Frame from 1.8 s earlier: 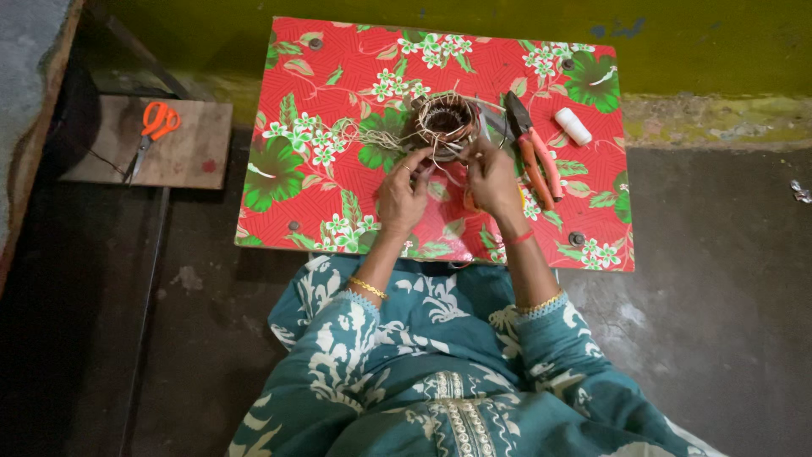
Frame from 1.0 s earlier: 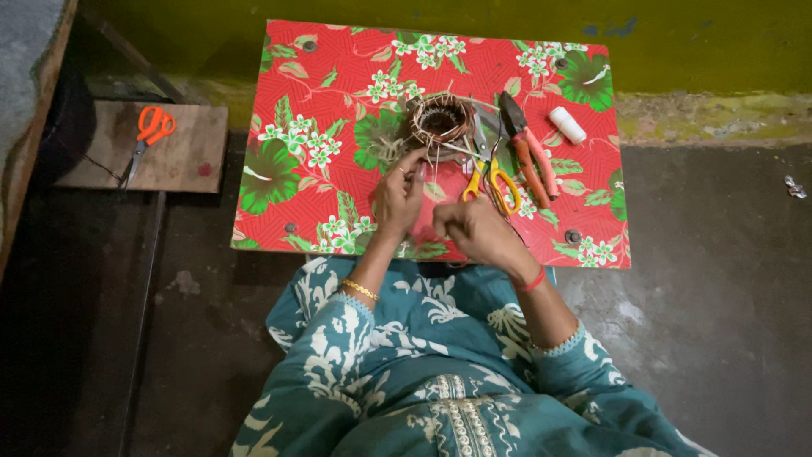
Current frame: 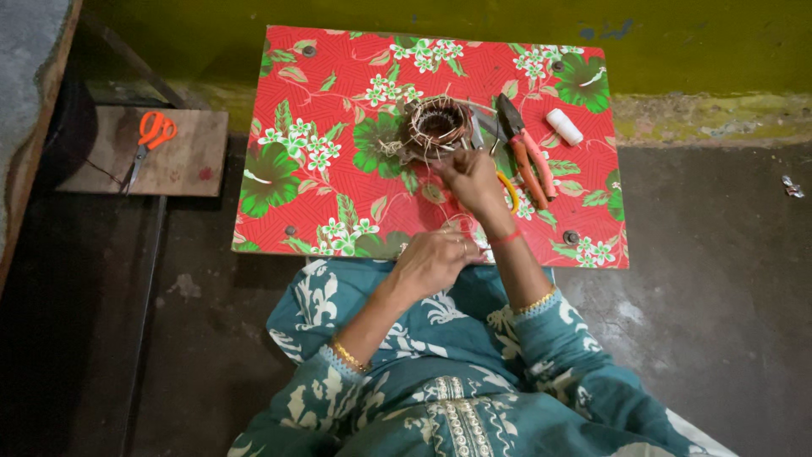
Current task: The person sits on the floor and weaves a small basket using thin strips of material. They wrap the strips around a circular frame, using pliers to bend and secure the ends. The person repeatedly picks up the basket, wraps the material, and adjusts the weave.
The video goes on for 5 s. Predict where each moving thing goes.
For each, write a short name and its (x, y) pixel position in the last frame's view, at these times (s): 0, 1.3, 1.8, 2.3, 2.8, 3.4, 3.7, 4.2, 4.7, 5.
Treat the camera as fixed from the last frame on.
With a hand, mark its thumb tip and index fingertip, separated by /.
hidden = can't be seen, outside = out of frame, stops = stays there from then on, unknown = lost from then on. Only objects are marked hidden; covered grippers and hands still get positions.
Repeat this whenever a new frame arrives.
thin cream string: (431, 197) (394, 153) (402, 156) (409, 151) (414, 176) (417, 176) (414, 176) (415, 173) stops
left hand: (476, 258)/(476, 255) (332, 175)/(331, 174) (350, 158)/(344, 148) (389, 151)/(390, 158) (404, 166)/(408, 175) (407, 167)/(410, 180) (404, 164)/(409, 174) (404, 165)/(410, 174) (414, 164)/(416, 174) (401, 165)/(402, 177)
right hand: (435, 164)/(441, 176) (474, 204)/(483, 215) (468, 203)/(472, 204) (463, 178)/(471, 163) (423, 168)/(422, 173) (429, 173)/(434, 165) (430, 169)/(435, 171) (429, 174)/(429, 168) (424, 178)/(429, 172) (442, 161)/(447, 163)

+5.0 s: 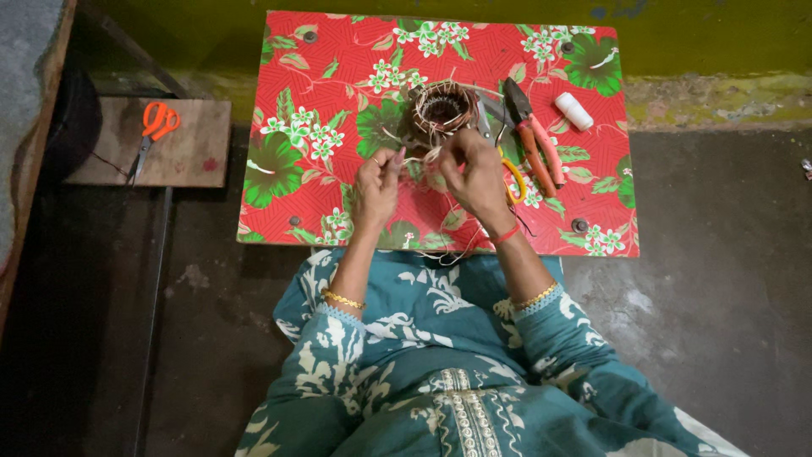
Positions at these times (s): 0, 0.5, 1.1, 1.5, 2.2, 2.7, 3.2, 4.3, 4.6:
thin cream string: (420, 160) (417, 160) (415, 168) (415, 164) (414, 166) (415, 161) (408, 148) (423, 160) (420, 163)
left hand: (402, 155)/(404, 168) (410, 162)/(410, 164) (402, 177)/(407, 174) (413, 164)/(414, 161) (402, 167)/(403, 162) (375, 155)/(385, 150) (308, 135)/(325, 119) (421, 152)/(422, 160) (412, 161)/(417, 161)
right hand: (444, 151)/(449, 152) (439, 162)/(441, 161) (435, 164)/(430, 162) (432, 168)/(428, 164) (421, 164)/(419, 163) (434, 156)/(431, 154) (438, 160)/(433, 161) (436, 162)/(435, 172) (428, 163)/(428, 160)

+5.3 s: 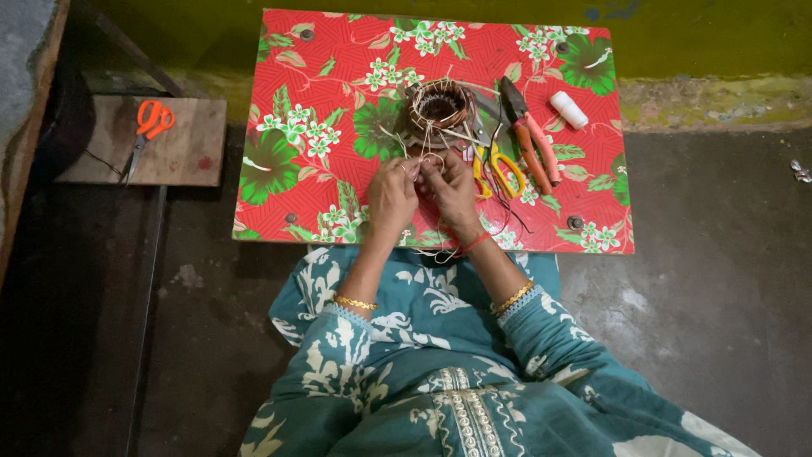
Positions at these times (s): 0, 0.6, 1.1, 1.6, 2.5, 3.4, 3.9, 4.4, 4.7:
left hand: (411, 171)/(416, 161) (377, 154)/(364, 143) (420, 160)/(422, 158) (415, 163)/(418, 156) (417, 161)/(415, 166) (402, 157)/(405, 159) (410, 158)/(413, 162) (413, 163)/(411, 162) (416, 163)/(412, 165)

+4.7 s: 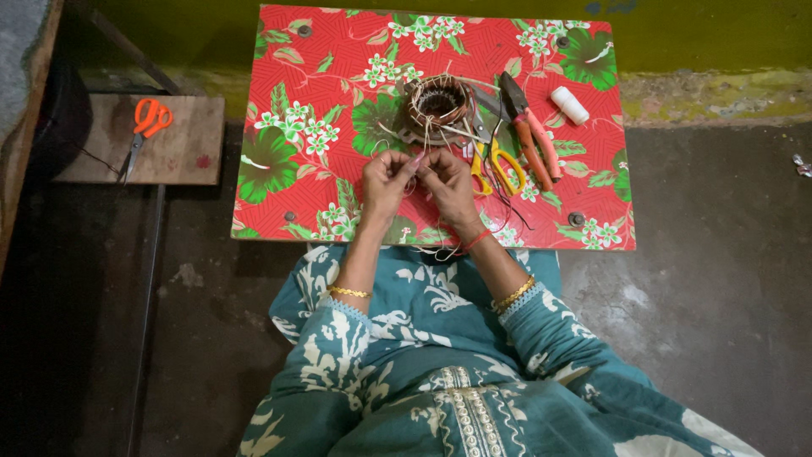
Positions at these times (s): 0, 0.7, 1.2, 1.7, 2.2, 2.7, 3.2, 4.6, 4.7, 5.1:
left hand: (414, 161)/(411, 163) (410, 158)/(410, 162) (398, 154)/(404, 160) (401, 153)/(405, 157) (412, 163)/(410, 163) (399, 159)/(400, 160) (398, 157)/(398, 155) (401, 157)/(400, 157) (404, 160)/(405, 159) (352, 148)/(353, 162)

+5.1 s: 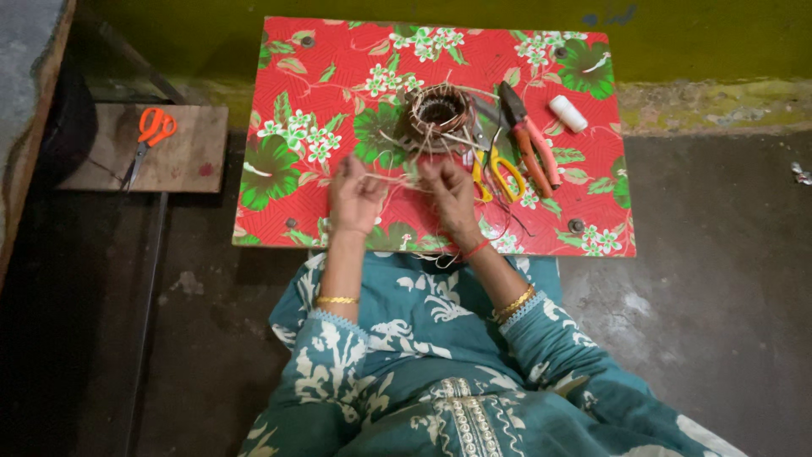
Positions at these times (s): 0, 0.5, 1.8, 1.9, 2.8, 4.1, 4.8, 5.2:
thin cream string: (401, 179) (383, 168) (422, 167) (422, 166) (430, 168) (432, 163) (428, 153) (418, 150)
left hand: (352, 157)/(353, 170) (301, 143)/(303, 147) (423, 177)/(425, 171) (423, 176)/(424, 172) (435, 171)/(438, 172) (423, 135)/(402, 120) (428, 146)/(413, 140) (381, 139)/(381, 142)
right hand: (424, 168)/(424, 181) (447, 160)/(460, 158) (450, 157)/(456, 154) (448, 159)/(458, 151) (438, 219)/(436, 212) (449, 211)/(449, 208) (443, 236)/(446, 226) (457, 239)/(456, 241)

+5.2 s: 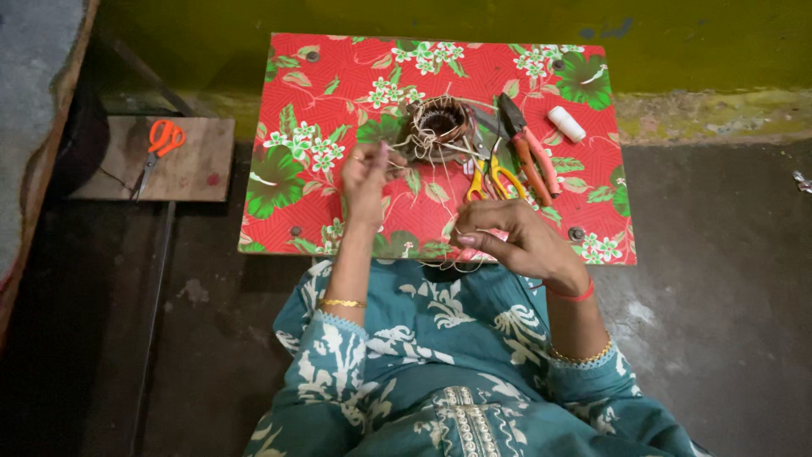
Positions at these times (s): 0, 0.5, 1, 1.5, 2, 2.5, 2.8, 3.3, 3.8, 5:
thin cream string: (420, 156) (408, 150) (432, 184) (426, 190) (431, 192) (438, 236) (451, 216) (453, 243) (447, 224) (422, 179)
left hand: (383, 147)/(384, 149) (256, 147)/(262, 151) (464, 198)/(450, 211) (465, 218)/(450, 231) (429, 198)/(415, 206) (424, 214)/(445, 208) (433, 222)/(445, 213) (495, 298)/(501, 296) (415, 189)/(411, 173) (418, 193)/(418, 173)
right hand: (458, 241)/(457, 243) (539, 246)/(536, 246) (497, 189)/(493, 193) (436, 162)/(437, 175) (442, 168)/(442, 182) (468, 307)/(473, 301) (512, 148)/(506, 155) (434, 190)/(432, 196) (477, 175)/(480, 164) (408, 199)/(405, 193)

